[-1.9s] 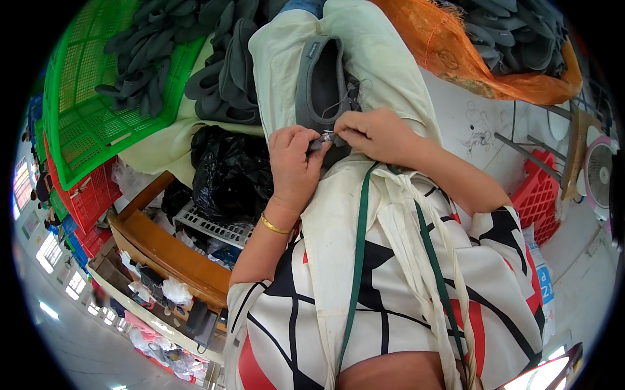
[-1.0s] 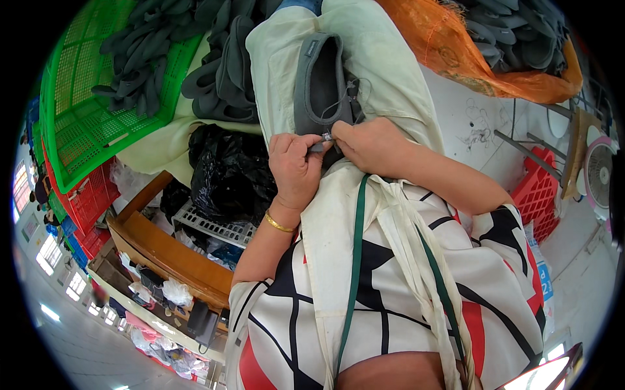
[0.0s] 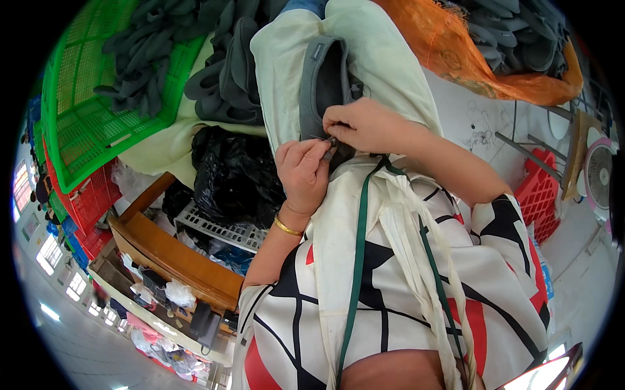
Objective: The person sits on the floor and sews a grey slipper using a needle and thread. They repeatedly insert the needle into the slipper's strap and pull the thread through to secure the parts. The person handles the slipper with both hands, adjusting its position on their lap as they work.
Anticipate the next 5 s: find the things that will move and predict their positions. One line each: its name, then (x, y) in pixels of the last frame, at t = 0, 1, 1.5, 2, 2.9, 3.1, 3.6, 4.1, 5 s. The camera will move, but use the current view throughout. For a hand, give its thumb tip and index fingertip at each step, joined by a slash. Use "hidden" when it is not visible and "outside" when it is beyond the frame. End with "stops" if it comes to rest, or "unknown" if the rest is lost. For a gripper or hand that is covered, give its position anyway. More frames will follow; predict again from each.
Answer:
grey slipper with bow: (323, 96) (328, 98) (323, 98) (325, 101) (295, 101) (296, 101) (292, 102) stops
needle and thread: (328, 133) (378, 12) (322, 112) (329, 72) (391, 52) (334, 36) (285, 80) (282, 81) (284, 70)
left hand: (326, 154)/(328, 143) (327, 148)/(328, 137) (321, 145)/(323, 134) (325, 149)/(304, 137) (257, 45)/(253, 41) (263, 64)/(250, 74) (281, 95)/(266, 92) (283, 96)/(271, 90) (283, 95)/(275, 97)
right hand: (330, 129)/(333, 126) outside (346, 125)/(343, 120) (331, 91)/(338, 88) (398, 55)/(399, 52) (338, 41)/(336, 35) (294, 88)/(287, 77) (300, 87)/(284, 76) (292, 89)/(295, 81)

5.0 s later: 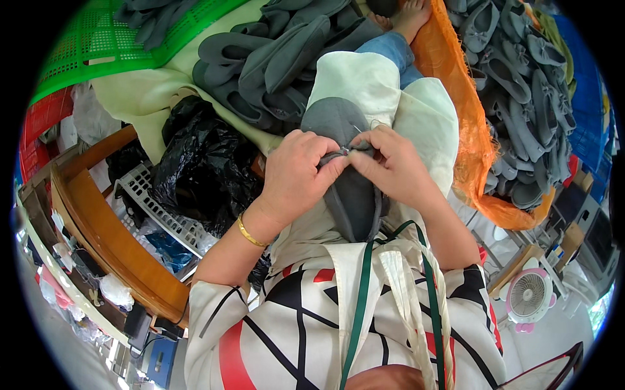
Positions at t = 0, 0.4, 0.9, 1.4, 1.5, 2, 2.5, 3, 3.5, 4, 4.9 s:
needle and thread: (355, 132) (387, 153) (373, 147) (385, 175) (384, 175) (422, 203) (388, 178) (348, 153) (346, 148) (345, 145) (343, 132)
left hand: (344, 162)/(332, 156) (341, 150)/(325, 153) (335, 139)/(325, 142) (335, 141)/(327, 144) (333, 141)/(325, 143) (348, 154)/(340, 141) (348, 136)/(326, 131) (335, 135)/(327, 137) (334, 131)/(329, 139) (334, 131)/(331, 139) (336, 130)/(335, 138)
right hand: (355, 160)/(358, 149) (389, 154)/(403, 156) (419, 125)/(414, 149) (427, 152)/(424, 176) (428, 154)/(424, 179) (429, 201)/(424, 200) (403, 180)/(398, 174) (356, 161)/(356, 157) (354, 155)/(354, 151) (355, 153)/(355, 150) (351, 138)/(358, 133)

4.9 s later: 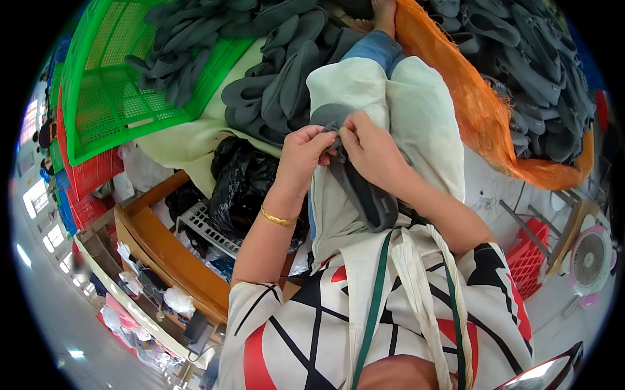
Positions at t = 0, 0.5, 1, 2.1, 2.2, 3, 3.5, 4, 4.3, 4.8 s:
grey slipper with bow: (353, 174) (357, 178) (357, 169) (346, 184) (346, 189) (378, 234) (385, 219) (379, 213) (376, 211) (385, 208)
needle and thread: (338, 132) (327, 116) (516, 76) (399, 136) (402, 149) (468, 201) (473, 209) (402, 176) (400, 178) (468, 172)
left hand: (332, 132)/(334, 139) (333, 134)/(334, 138) (333, 135)/(332, 119) (336, 145)/(346, 131) (337, 149)/(348, 135) (398, 197)/(402, 181) (404, 192)/(399, 195) (390, 186)/(383, 188) (390, 177)/(385, 180) (387, 179)/(386, 185)
right hand: (345, 134)/(351, 129) (334, 114)/(339, 113) (516, 73)/(511, 74) (395, 125)/(394, 152) (403, 132)/(400, 159) (459, 213)/(457, 208) (470, 217)/(471, 213) (410, 182)/(410, 180) (410, 182)/(410, 181) (473, 171)/(468, 171)

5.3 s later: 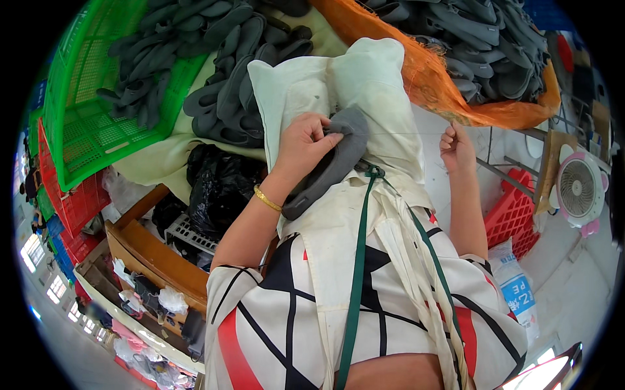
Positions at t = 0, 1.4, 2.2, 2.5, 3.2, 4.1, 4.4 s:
needle and thread: (450, 124) (352, 137) (393, 114) (457, 114) (526, 79) (361, 99) (361, 99)
small black thread snips: (362, 168) (362, 168) (362, 168) (362, 168) (362, 168) (366, 165) (381, 153)
left hand: (337, 136)/(319, 139) (334, 139)/(333, 145) (337, 147)/(336, 144) (337, 144)/(336, 142) (343, 134)/(339, 136) (336, 128)/(335, 129) (335, 128)/(336, 130)
right hand: (454, 121)/(452, 122) (357, 144)/(355, 137) (393, 112)/(388, 113) (462, 112)/(459, 114) (535, 84)/(528, 83) (372, 174)/(375, 165) (382, 157)/(383, 147)

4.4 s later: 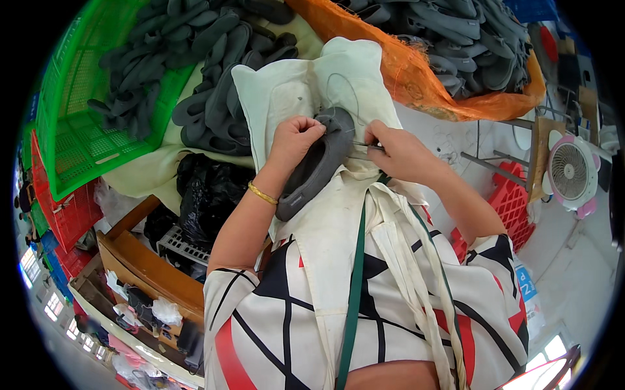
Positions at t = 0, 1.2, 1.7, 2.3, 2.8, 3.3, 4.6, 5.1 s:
grey slipper with bow: (318, 164) (316, 166) (319, 154) (290, 125) (280, 130) (277, 130) hidden hidden
needle and thread: (343, 93) (343, 93) (390, 107) (344, 90) (324, 95) hidden hidden hidden
small black thread snips: (369, 146) (355, 151) (362, 151) (362, 151) (362, 151) (362, 151) (362, 151) hidden
left hand: (323, 127)/(323, 129) (326, 137)/(327, 136) (329, 163)/(323, 163) (290, 151)/(293, 138) (294, 144)/(294, 131) (292, 141)/(292, 142) (359, 377)/outside unknown
right hand: (370, 152)/(371, 142) (354, 143)/(355, 132) (389, 113)/(387, 115) (341, 96)/(338, 100) (315, 108)/(324, 109) (315, 134)/(330, 128) (339, 113)/(339, 110) (326, 136)/(329, 133)

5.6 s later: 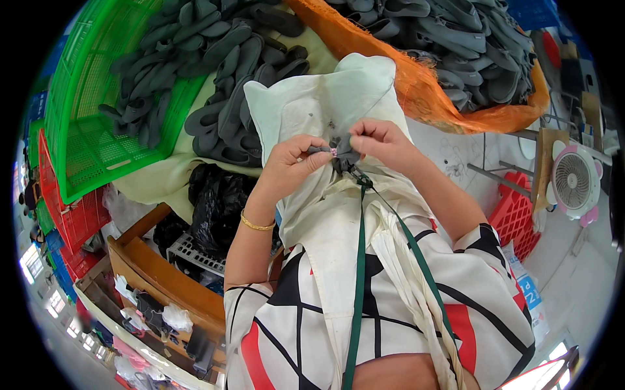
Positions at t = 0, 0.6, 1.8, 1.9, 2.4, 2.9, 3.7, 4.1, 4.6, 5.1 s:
needle and thread: (352, 133) (337, 149) (338, 169) (338, 169) (340, 182) (345, 186) (338, 178) (343, 163) (375, 126) (364, 130)
small grey fabric bow: (334, 151) (328, 156) (334, 176) (335, 177) (342, 190) (347, 193) (346, 191) (341, 179) (340, 169) (343, 153)
left hand: (326, 161)/(328, 151) (331, 161)/(327, 143) (323, 179)/(324, 168) (324, 180)/(325, 168) (331, 193)/(334, 181) (336, 196)/(339, 185) (339, 197)/(341, 187) (339, 187)/(338, 181) (334, 176)/(331, 170) (339, 158)/(337, 156)
right hand: (354, 141)/(349, 144) (342, 153)/(341, 146) (353, 173)/(343, 170) (353, 173)/(343, 170) (352, 184)/(344, 184) (360, 188)/(347, 188) (350, 185)/(340, 176) (349, 170)/(345, 162) (383, 125)/(379, 135) (375, 131)/(370, 121)

